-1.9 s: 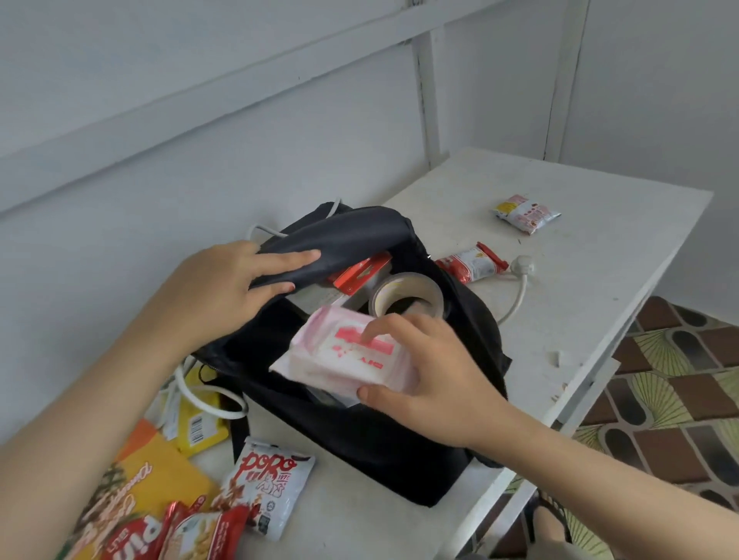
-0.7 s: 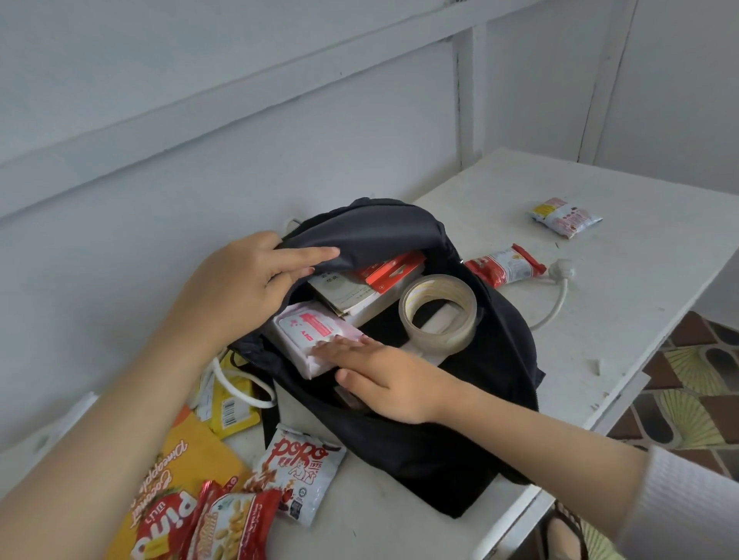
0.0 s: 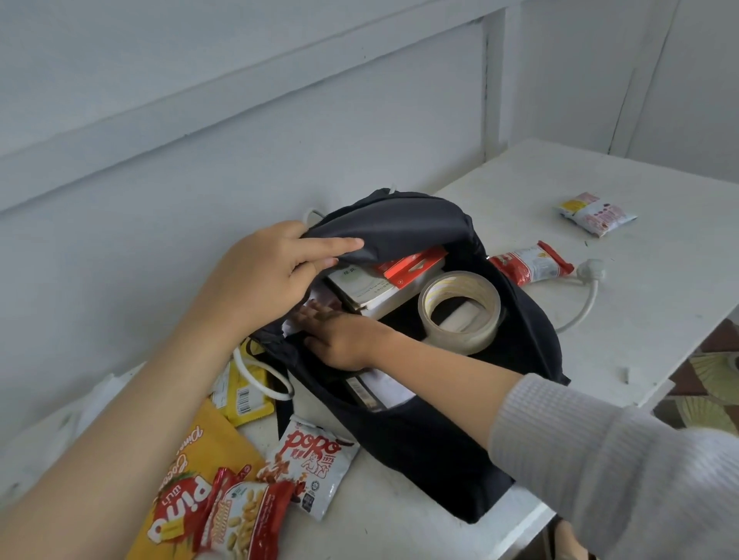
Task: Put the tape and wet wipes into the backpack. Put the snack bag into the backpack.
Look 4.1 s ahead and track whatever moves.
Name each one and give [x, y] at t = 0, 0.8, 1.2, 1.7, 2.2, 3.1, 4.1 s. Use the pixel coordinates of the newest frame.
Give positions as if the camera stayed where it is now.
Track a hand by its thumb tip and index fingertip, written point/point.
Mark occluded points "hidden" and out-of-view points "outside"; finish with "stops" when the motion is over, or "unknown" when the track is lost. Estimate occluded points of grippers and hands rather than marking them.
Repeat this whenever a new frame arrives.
black backpack: [410, 346] [416, 341] [437, 318] [437, 318] [437, 318] [437, 318] [363, 319]
yellow-orange pineapple biscuit bag: [194, 485] [194, 485] [194, 485] [154, 482] [137, 463] [317, 403] [652, 491]
left hand: [325, 254]/[356, 228] [308, 313]/[306, 260] [161, 451]/[166, 427] [149, 554]/[121, 525] [92, 528]/[77, 498] [241, 396]/[230, 353] [344, 398]/[379, 384]
right hand: [308, 336]/[292, 306] [318, 403]/[304, 371] [203, 491]/[193, 488] [195, 448]/[183, 447] [174, 448]/[113, 440] [340, 375]/[315, 308] [716, 473]/[715, 401]

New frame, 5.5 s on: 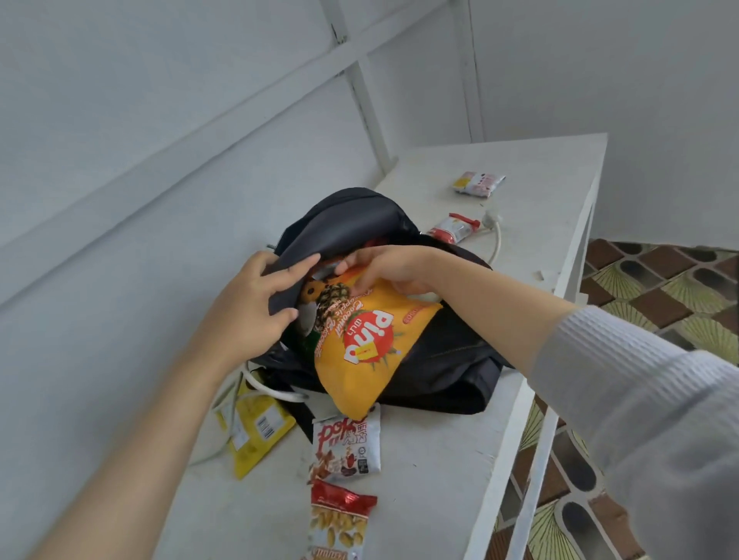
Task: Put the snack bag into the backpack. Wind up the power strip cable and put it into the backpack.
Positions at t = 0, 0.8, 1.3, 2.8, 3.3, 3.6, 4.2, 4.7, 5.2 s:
black backpack: [375, 306] [382, 304] [379, 306] [373, 311] [389, 306] [47, 480] stops
yellow-orange pineapple biscuit bag: [358, 337] [352, 328] [338, 317] hidden hidden hidden hidden hidden hidden
white power strip with cable: [95, 551] [95, 551] [95, 551] [95, 551] [95, 551] [95, 551] [95, 551] [76, 559] outside
left hand: [299, 304]/[315, 245] [297, 299]/[317, 245] [297, 302]/[315, 248] [289, 289]/[258, 282] [406, 388]/[401, 370] [349, 440]/[348, 421] outside outside outside
right hand: [351, 296]/[336, 278] [366, 307]/[332, 276] [363, 301]/[363, 271] [439, 213]/[435, 197] [449, 299]/[454, 253] [419, 325]/[409, 289] [219, 471]/[187, 449] [207, 473]/[195, 450] [123, 545]/[53, 485]

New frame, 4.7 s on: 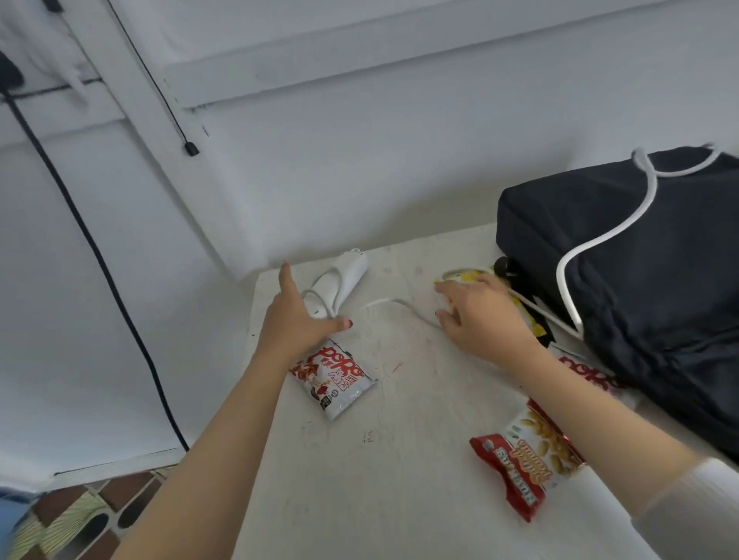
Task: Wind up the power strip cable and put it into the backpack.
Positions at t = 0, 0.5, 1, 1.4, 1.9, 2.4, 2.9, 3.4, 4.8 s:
white power strip with cable: [333, 285] [350, 291] [333, 279] [338, 269] [337, 253] [345, 257] [347, 286] [328, 231] [338, 269]
left hand: [352, 321]/[288, 258] [339, 339]/[298, 257] [318, 324]/[276, 227] [309, 316]/[265, 214] [247, 280]/[256, 219] [299, 317]/[279, 223] [328, 352]/[298, 217] [297, 313]/[249, 226] [308, 317]/[278, 234]
right hand: [438, 306]/[435, 282] [379, 303]/[367, 226] [351, 303]/[308, 200] [351, 297]/[323, 214] [352, 290]/[314, 190] [357, 290]/[314, 186] [348, 318]/[306, 230] [398, 132]/[351, 132] [289, 235]/[289, 168]

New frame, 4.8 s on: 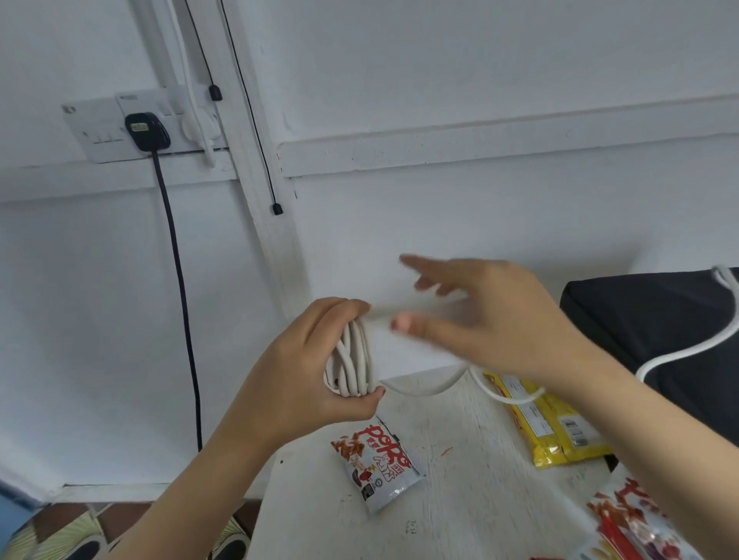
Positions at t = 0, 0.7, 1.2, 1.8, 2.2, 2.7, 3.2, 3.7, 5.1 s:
white power strip with cable: [410, 344] [355, 279] [389, 327] [401, 352] [396, 348] [360, 337] [384, 329] [421, 357] [441, 373]
left hand: [385, 393]/[369, 309] [339, 342]/[298, 262] [371, 381]/[351, 309] [376, 400]/[366, 316] [380, 395]/[360, 321] [351, 388]/[327, 336] [365, 378]/[342, 333] [395, 392]/[374, 335] [424, 433]/[366, 386]
right hand: [398, 322]/[391, 253] [445, 332]/[431, 330] [386, 387]/[430, 412] [366, 422]/[396, 457] [365, 430]/[406, 476] [372, 423]/[434, 439] [350, 447]/[407, 456] [407, 293]/[398, 306] outside

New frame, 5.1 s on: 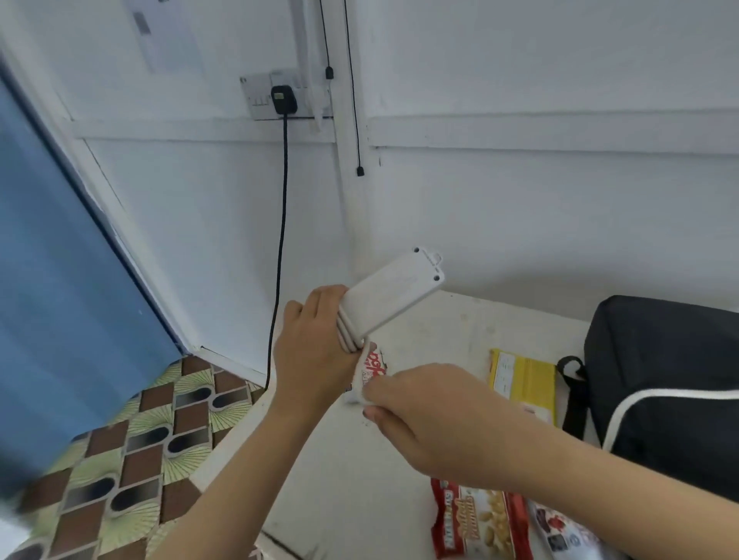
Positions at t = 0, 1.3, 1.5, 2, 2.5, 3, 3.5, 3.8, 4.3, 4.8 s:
white power strip with cable: [383, 296] [488, 365] [481, 354] [370, 296] [455, 311] [534, 357] [643, 382] [566, 338] [466, 300] [491, 317]
left hand: [377, 344]/[345, 297] [443, 404]/[453, 312] [439, 392]/[425, 315] [369, 359]/[320, 293] [415, 360]/[396, 293] [523, 386]/[492, 332] [585, 398]/[616, 318] [558, 372]/[543, 302] [436, 352]/[413, 281] [456, 365]/[430, 309]
right hand: [360, 399]/[387, 410] [474, 237]/[481, 253] [453, 285]/[451, 301] [433, 415]/[440, 427] [460, 431]/[524, 462] [578, 374]/[620, 386] [594, 296]/[581, 314] [542, 415]/[544, 404] [542, 404]/[516, 401] [535, 460]/[555, 477]

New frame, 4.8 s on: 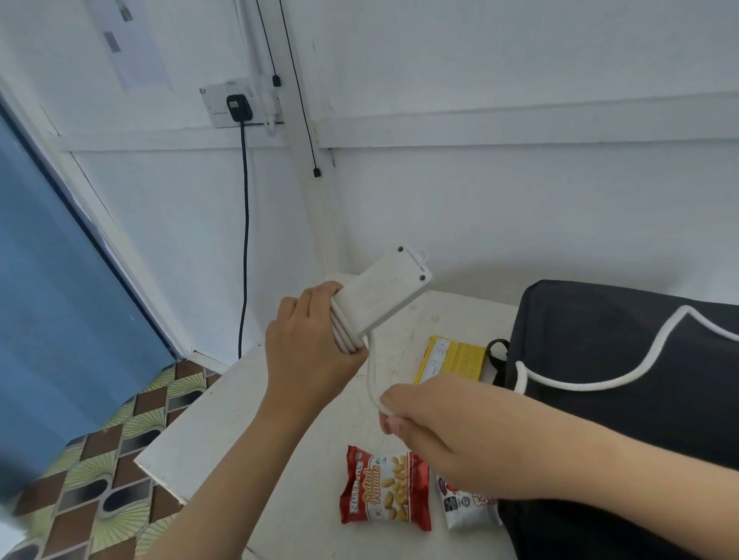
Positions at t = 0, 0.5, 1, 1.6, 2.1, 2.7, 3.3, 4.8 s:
white power strip with cable: [375, 296] [361, 299] [437, 349] [421, 322] [381, 291] [408, 318] [348, 320] [356, 281]
left hand: [365, 345]/[337, 293] [369, 335]/[323, 300] [407, 375]/[398, 289] [408, 359]/[372, 296] [384, 336]/[342, 284] [416, 354]/[374, 303] [346, 359]/[318, 308] [371, 321]/[319, 272]
right hand: [375, 414]/[400, 431] [419, 425]/[436, 413] [446, 220]/[471, 236] [416, 350]/[427, 374] [456, 355]/[452, 348] [389, 412]/[426, 430] [462, 333]/[496, 352] [474, 334]/[475, 331]

